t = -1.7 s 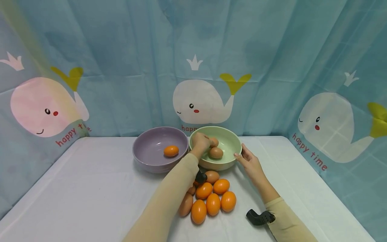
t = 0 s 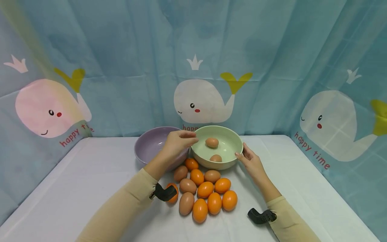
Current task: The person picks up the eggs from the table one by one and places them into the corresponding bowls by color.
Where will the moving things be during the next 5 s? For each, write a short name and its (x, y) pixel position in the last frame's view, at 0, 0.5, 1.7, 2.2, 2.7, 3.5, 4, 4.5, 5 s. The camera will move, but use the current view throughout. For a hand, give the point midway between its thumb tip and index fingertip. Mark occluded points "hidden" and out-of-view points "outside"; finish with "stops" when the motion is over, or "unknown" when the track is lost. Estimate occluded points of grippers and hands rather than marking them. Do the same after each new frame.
orange egg: (172, 193) (172, 193) (172, 193) (172, 192) (172, 193) (169, 171) (166, 152) (165, 140) (165, 135)
left hand: (194, 137) (184, 150) (167, 182) (168, 187) (170, 191) (167, 171) (163, 148) (160, 137) (160, 132)

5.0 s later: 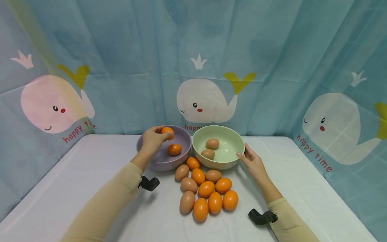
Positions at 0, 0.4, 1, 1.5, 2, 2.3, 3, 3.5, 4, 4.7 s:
orange egg: (167, 133) (168, 132) (169, 138) (168, 139) (168, 143) (168, 143) (162, 149) stops
left hand: (162, 130) (163, 129) (164, 135) (164, 137) (165, 141) (164, 141) (171, 147) (173, 168) (178, 183) (182, 195)

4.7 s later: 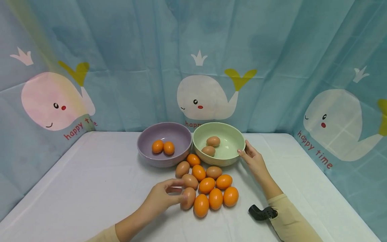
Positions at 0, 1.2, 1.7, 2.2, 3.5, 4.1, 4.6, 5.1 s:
brown egg: (188, 198) (188, 199) (187, 177) (195, 159) (206, 135) (210, 139) (211, 143) (212, 145)
left hand: (183, 192) (185, 198) (184, 176) (193, 158) (204, 134) (207, 140) (207, 146) (208, 147)

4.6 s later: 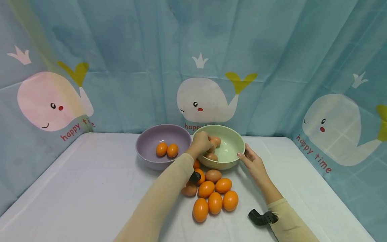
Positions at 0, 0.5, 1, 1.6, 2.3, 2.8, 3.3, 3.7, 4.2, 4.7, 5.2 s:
brown egg: (189, 189) (189, 189) (189, 189) (189, 189) (189, 189) (189, 189) (189, 189) (188, 188) (188, 189) (187, 185) (196, 166)
left hand: (207, 148) (208, 150) (208, 148) (204, 146) (188, 169) (187, 177) (185, 181) (185, 185) (186, 189) (185, 184) (194, 166)

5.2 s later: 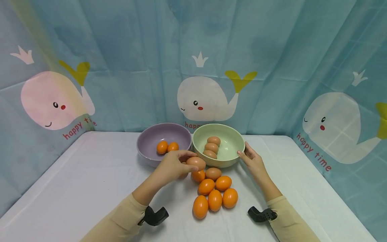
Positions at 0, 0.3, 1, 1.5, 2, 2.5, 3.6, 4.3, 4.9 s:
brown egg: (195, 164) (202, 156) (218, 147) (224, 146) (229, 148) (228, 153) stops
left hand: (194, 164) (201, 154) (217, 145) (223, 145) (229, 148) (227, 154) (215, 139) (191, 156) (175, 176)

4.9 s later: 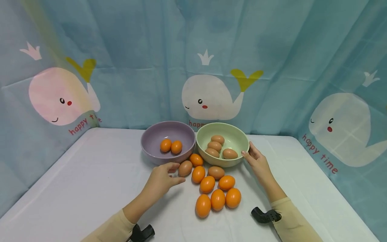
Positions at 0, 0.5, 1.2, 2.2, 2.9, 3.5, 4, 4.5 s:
brown egg: (185, 169) (185, 169) (188, 169) (189, 170) (206, 159) (221, 145) (229, 142) (232, 141)
left hand: (179, 175) (178, 174) (182, 174) (186, 171) (203, 160) (219, 145) (226, 142) (230, 141)

